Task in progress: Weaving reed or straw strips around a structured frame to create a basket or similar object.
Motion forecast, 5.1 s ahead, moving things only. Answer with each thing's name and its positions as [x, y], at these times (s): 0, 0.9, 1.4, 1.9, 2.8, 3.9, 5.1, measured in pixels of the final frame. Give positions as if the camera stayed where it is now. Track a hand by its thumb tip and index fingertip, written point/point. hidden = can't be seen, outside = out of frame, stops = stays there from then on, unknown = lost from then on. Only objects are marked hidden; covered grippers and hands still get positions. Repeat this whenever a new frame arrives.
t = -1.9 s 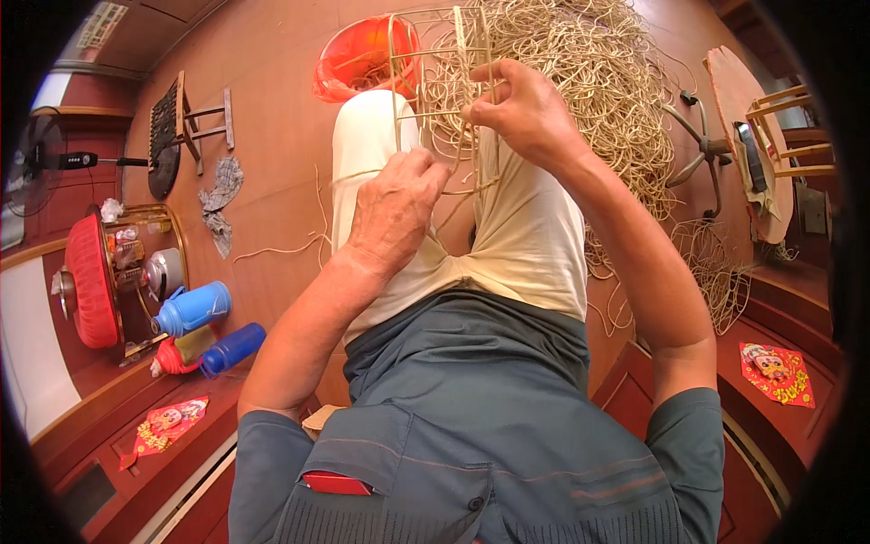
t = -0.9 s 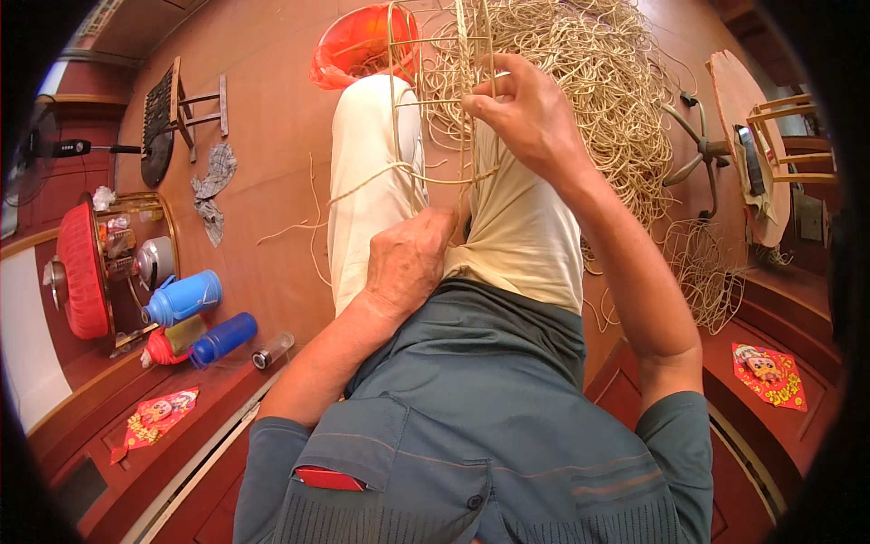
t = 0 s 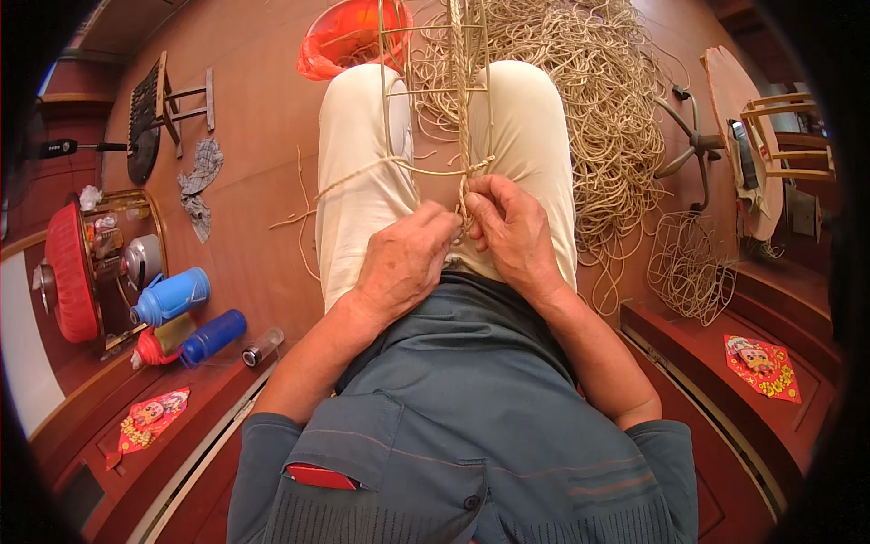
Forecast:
twisted straw cord: [459, 228] [371, 185] [459, 189] [460, 192] [439, 173] [340, 215] [380, 156]
left hand: [449, 233]/[453, 227] [282, 191]/[283, 210] [464, 197]/[459, 205] [452, 205]/[448, 217] [419, 179]/[404, 197] [242, 273]/[235, 275] [428, 205]/[428, 181]
right hand: [470, 197]/[467, 193] [477, 220]/[467, 223] [475, 222]/[468, 222] [495, 201]/[493, 181] [463, 181]/[469, 166] [463, 168]/[472, 165] [474, 176]/[464, 163]

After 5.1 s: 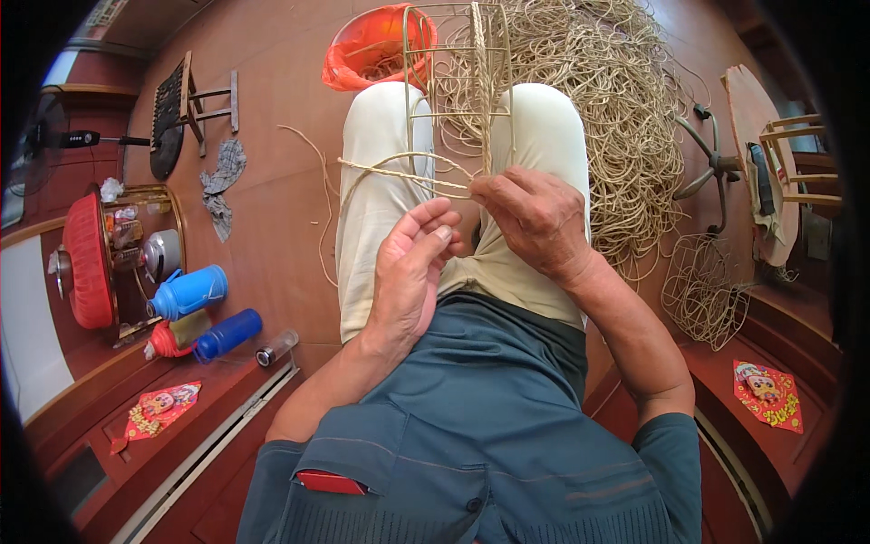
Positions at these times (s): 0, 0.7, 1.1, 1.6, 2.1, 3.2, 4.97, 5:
twisted straw cord: [401, 175] [403, 179] [440, 194] [455, 230] [355, 241] [391, 170] [288, 131] [289, 130]
left hand: [446, 226]/[447, 202] [485, 219]/[483, 187] [476, 220]/[475, 248] [436, 247]/[435, 282] [254, 293]/[243, 305] [447, 236]/[443, 197] [85, 267]/[76, 267] [94, 259]/[85, 254]
right hand: [492, 200]/[483, 186] [493, 211]/[488, 194] [499, 208]/[489, 192] [488, 210]/[484, 191] [480, 206]/[484, 195] [478, 196]/[480, 190] [463, 193]/[480, 194] [463, 193]/[479, 193]

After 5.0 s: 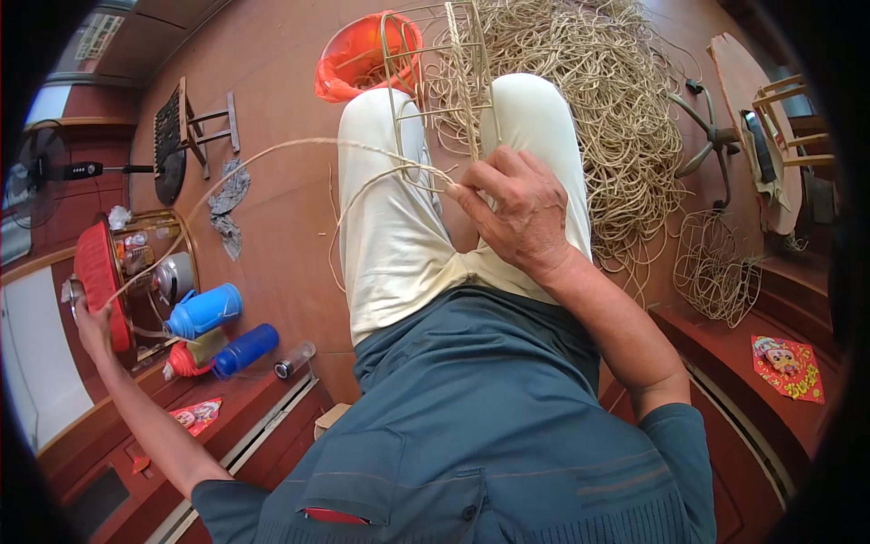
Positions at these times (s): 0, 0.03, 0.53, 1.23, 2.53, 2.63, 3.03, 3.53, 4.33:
twisted straw cord: [285, 146] [286, 145] [399, 162] [409, 178] [294, 242] [288, 251] [339, 228] [352, 235] [346, 212]
left hand: [98, 292]/[89, 292] [107, 283]/[98, 279] [447, 216]/[446, 195] [447, 216]/[457, 238] [107, 313]/[121, 332] [109, 320]/[119, 336] [422, 240]/[417, 212] [444, 227]/[451, 217] [449, 165]/[444, 163]
right hand: [458, 188]/[475, 188] [458, 188]/[475, 187] [465, 192]/[464, 183] [486, 202]/[468, 189] [464, 198]/[466, 189] [464, 198]/[465, 190] [467, 198]/[467, 190] [467, 195]/[468, 187] [480, 199]/[476, 177]

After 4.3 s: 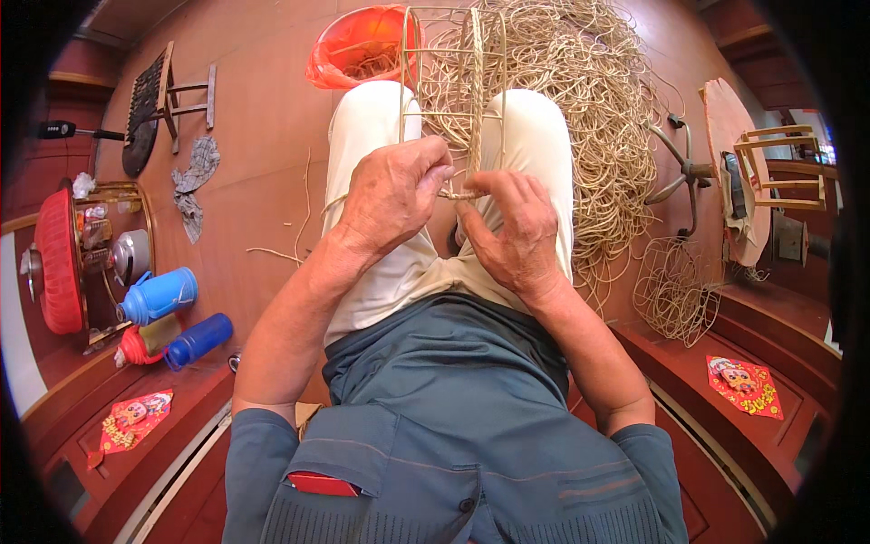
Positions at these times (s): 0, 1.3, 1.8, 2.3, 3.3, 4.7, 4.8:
wire basket frame: [453, 101] [450, 138] [447, 134] [444, 147] [469, 38] [472, 109] [468, 111]
twisted straw cord: [333, 204] [450, 143] [445, 128] [442, 125] [414, 38] [432, 61] [427, 58]
left hand: [446, 169]/[441, 166] [440, 41]/[432, 35] [436, 49]/[430, 52] [437, 48]/[435, 52] outside outside outside
right hand: [472, 207]/[473, 185] [456, 268]/[465, 262] [455, 279]/[463, 274] [454, 286]/[466, 282] [589, 58]/[565, 56] [507, 214]/[510, 197] [505, 219]/[509, 200]

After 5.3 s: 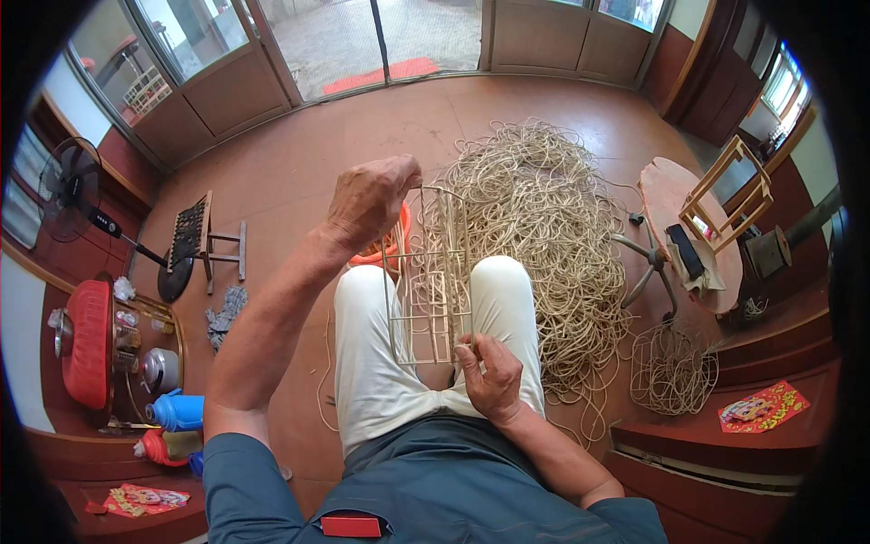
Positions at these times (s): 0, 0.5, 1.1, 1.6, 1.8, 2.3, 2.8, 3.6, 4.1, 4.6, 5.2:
twisted straw cord: [398, 245] [397, 249] [359, 236] [323, 268] [361, 219] [422, 201] [348, 141] [364, 225] [361, 225] [410, 248] hidden
left hand: [412, 180]/[410, 179] [414, 183]/[408, 182] [412, 183]/[409, 186] [389, 206]/[386, 185] [417, 219]/[404, 182] [424, 205]/[420, 180] [275, 89]/[295, 74] [415, 233]/[394, 187] [417, 245]/[408, 238] [434, 270]/[427, 274] [419, 382]/[424, 370]
right hand: [461, 347]/[466, 341] [480, 304]/[485, 290] [419, 194]/[423, 190] [424, 194]/[424, 190] [427, 192]/[427, 191] [433, 200]/[429, 195] [418, 198]/[432, 206] [442, 197]/[429, 198] [421, 199]/[428, 201] [417, 201]/[428, 208] [471, 340]/[479, 323]

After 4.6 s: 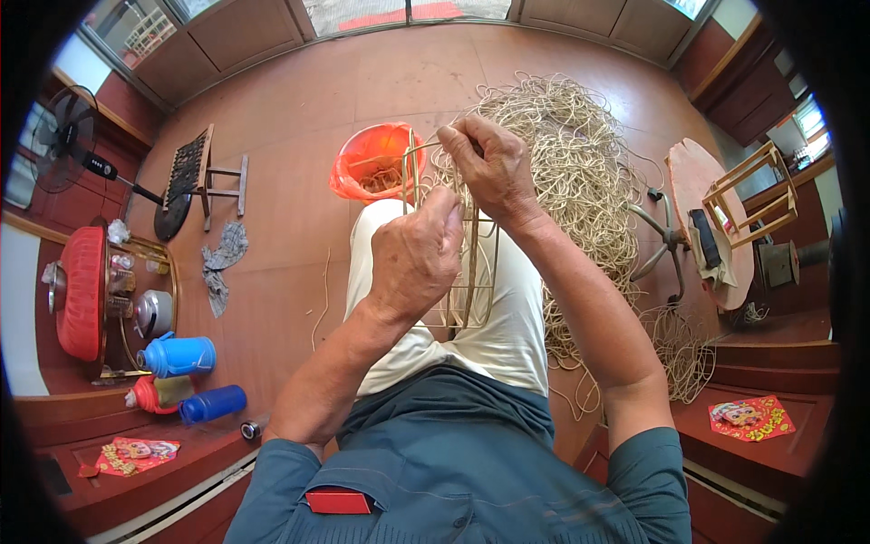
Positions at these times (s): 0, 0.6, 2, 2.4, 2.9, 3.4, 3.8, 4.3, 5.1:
wire basket frame: [454, 238] [450, 236] [449, 221] [450, 221] [448, 238] [440, 235] [436, 229] [434, 223] [436, 220]
left hand: [459, 210]/[450, 214] [427, 334]/[434, 322] [435, 249]/[442, 230] [425, 291]/[434, 270] [428, 266]/[438, 254] [420, 287]/[431, 263] [411, 295]/[421, 272] [408, 305]/[419, 283] [409, 306]/[421, 284]
right hand: [444, 133]/[456, 143] [488, 293]/[498, 276] [491, 188]/[490, 206] [480, 251]/[488, 258] [482, 221]/[484, 250] [504, 241]/[502, 247] [554, 279]/[551, 278] [572, 223]/[579, 219] [627, 234]/[614, 230]

